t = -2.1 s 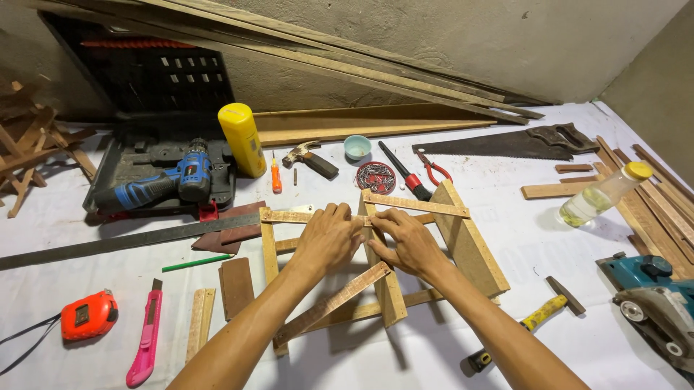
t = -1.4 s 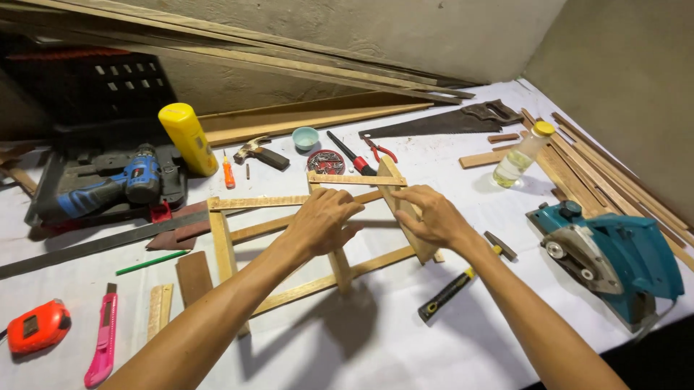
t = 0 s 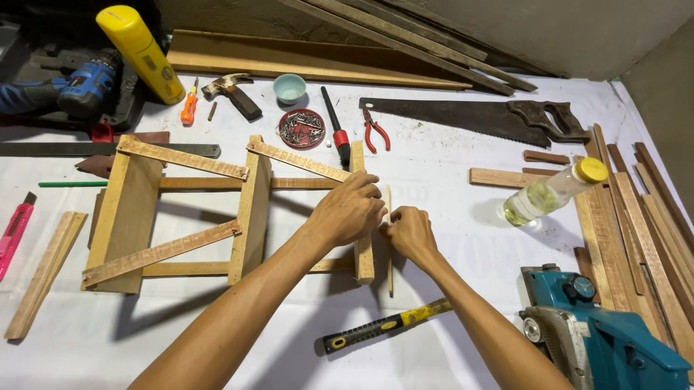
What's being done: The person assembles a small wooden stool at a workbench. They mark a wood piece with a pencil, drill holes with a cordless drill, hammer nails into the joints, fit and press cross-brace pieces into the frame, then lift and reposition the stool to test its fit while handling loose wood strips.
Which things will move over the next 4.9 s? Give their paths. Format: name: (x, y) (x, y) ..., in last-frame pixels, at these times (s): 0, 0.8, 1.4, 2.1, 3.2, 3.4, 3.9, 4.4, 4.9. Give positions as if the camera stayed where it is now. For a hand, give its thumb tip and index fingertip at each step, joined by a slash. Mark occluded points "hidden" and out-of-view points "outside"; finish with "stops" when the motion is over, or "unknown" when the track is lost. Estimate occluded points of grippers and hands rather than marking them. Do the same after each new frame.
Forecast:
thin pale wooden brace strip: (389, 241) (354, 207) (306, 240) (302, 235) (305, 237) (302, 238) (313, 236) (311, 234) (314, 240)
left hand: (383, 211)/(375, 209) (303, 230)/(309, 211) (268, 254)/(274, 250) (261, 278)/(259, 270) (260, 262)/(259, 258) (257, 263)/(258, 259) (256, 264)/(260, 259) (258, 264)/(261, 259) (260, 260)/(263, 259)
right hand: (389, 229)/(391, 223) (342, 216)/(342, 212) (317, 264)/(302, 246) (301, 275)/(301, 241) (297, 272)/(300, 246) (293, 271)/(310, 241) (343, 226)/(371, 221) (342, 223)/(369, 223) (348, 230)/(381, 218)

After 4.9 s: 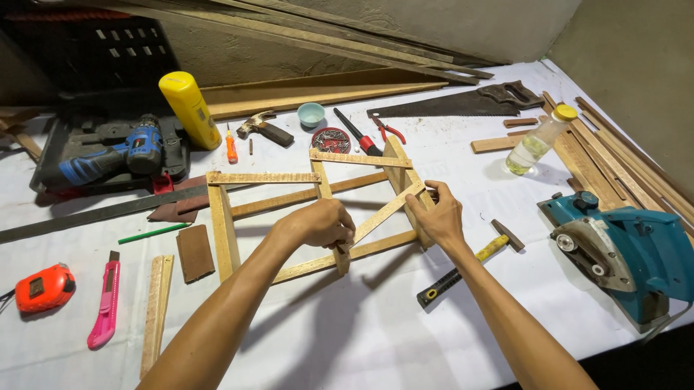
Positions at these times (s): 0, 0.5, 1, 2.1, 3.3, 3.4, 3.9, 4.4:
left hand: (349, 236)/(348, 238) (346, 252)/(340, 242) (341, 247)/(340, 242) (346, 240)/(356, 230) (346, 227)/(353, 223) (343, 229)/(349, 227) (343, 229)/(344, 229) (320, 170)/(317, 159)
right hand: (408, 198)/(428, 185) (409, 198)/(425, 188) (409, 198)/(426, 185) (406, 197)/(423, 187) (402, 201)/(426, 182) (402, 202)/(425, 184) (408, 200)/(431, 178) (388, 162)/(393, 149)

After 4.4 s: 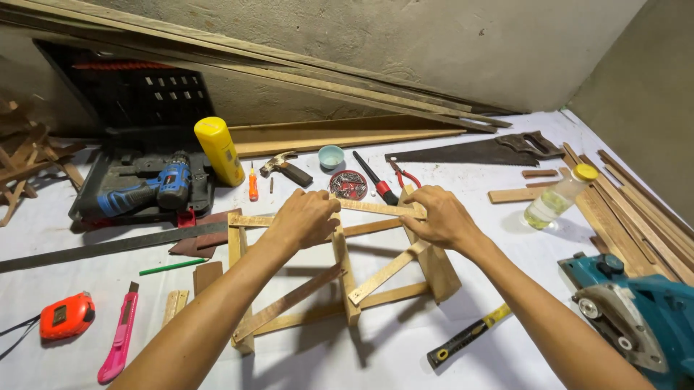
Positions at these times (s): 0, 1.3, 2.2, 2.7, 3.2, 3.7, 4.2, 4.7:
small wooden stool frame: (340, 265) (336, 250) stops
hammer with yellow and black handle: (480, 326) (480, 326) (480, 326) (480, 326) (480, 326) (480, 326) (480, 326) (486, 312)
few small metal nails: hidden hidden (357, 170) (428, 215) (483, 262) (498, 256) (501, 274) (472, 272)
left hand: (337, 222)/(335, 212) (336, 187)/(336, 188) (345, 171)/(353, 170) (418, 215)/(423, 213) (482, 260)/(485, 265) (506, 255)/(507, 236) (517, 285)/(506, 274) (499, 304)/(495, 296)
right hand: (403, 219)/(409, 206) (361, 191)/(364, 189) (366, 173)/(366, 170) (441, 225)/(442, 221) (494, 273)/(497, 272) (513, 260)/(511, 254) (551, 272)/(552, 272) (555, 272)/(549, 268)

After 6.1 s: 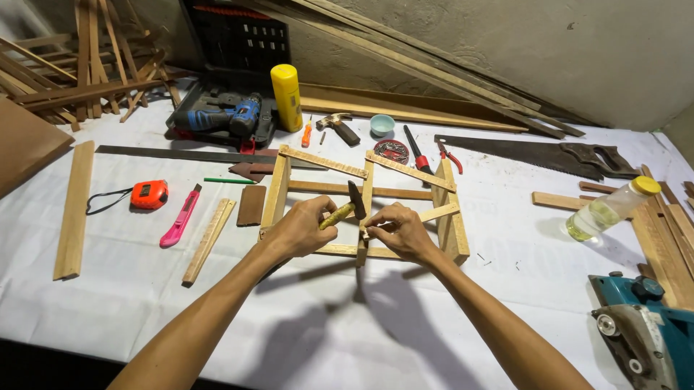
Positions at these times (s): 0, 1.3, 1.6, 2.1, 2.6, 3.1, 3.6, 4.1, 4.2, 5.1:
hammer with yellow and black handle: (319, 229) (293, 238) (296, 241) (300, 237) (303, 238) (302, 245) (305, 250) stops
left hand: (331, 229)/(330, 216) (325, 235)/(348, 217) (330, 239)/(347, 222) (333, 235)/(339, 216) (334, 242)/(337, 234) (334, 246)/(335, 236) (338, 246)/(336, 240) (337, 249)/(336, 240) (338, 246)/(339, 234) (335, 244)/(331, 242)

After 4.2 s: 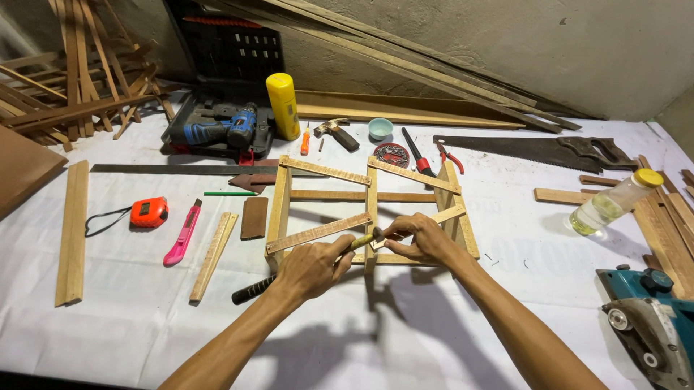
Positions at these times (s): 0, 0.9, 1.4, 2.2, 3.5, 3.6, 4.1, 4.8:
hammer with yellow and black handle: (317, 261) (316, 265) (314, 266) (306, 234) stops
left hand: (350, 256)/(350, 245) (346, 255)/(341, 252) (347, 258)/(340, 252) (345, 233)/(334, 226) (491, 250)/(489, 239) (494, 247)/(490, 240) (500, 243)/(482, 243) (485, 205)/(481, 199)
right hand: (387, 244)/(385, 239) (387, 243)/(384, 237) (386, 243)/(383, 238) (388, 244)/(385, 237) (511, 260)/(511, 253) (511, 257)/(512, 255) (495, 259)/(499, 259) (499, 228)/(495, 222)

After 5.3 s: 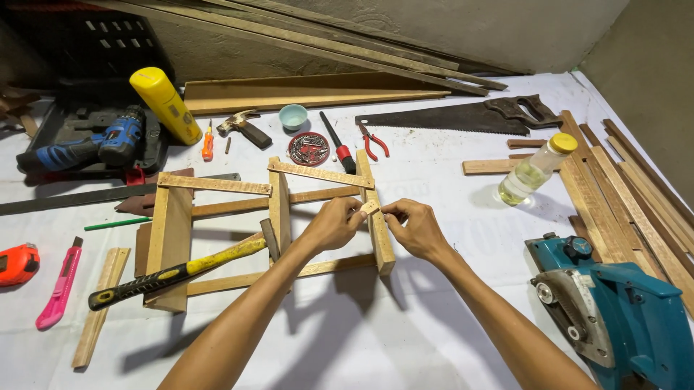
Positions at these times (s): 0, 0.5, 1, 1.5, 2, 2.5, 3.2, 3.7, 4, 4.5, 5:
left hand: (365, 213)/(361, 215) (368, 214)/(363, 218) (367, 216)/(361, 223) (368, 213)/(366, 222) (375, 198)/(366, 222) (364, 207)/(363, 222) (361, 213)/(359, 213) (281, 226)/(278, 214) (219, 260)/(216, 245) (227, 274)/(223, 257) (240, 261)/(230, 252)
right hand: (387, 215)/(382, 211) (383, 199)/(380, 199) (376, 203)/(373, 205) (377, 203)/(373, 206) (372, 204)/(372, 209) (379, 211)/(373, 204) (383, 212)/(375, 203) (310, 233)/(297, 218) (231, 280)/(224, 258) (233, 271)/(221, 260) (248, 256)/(244, 240)

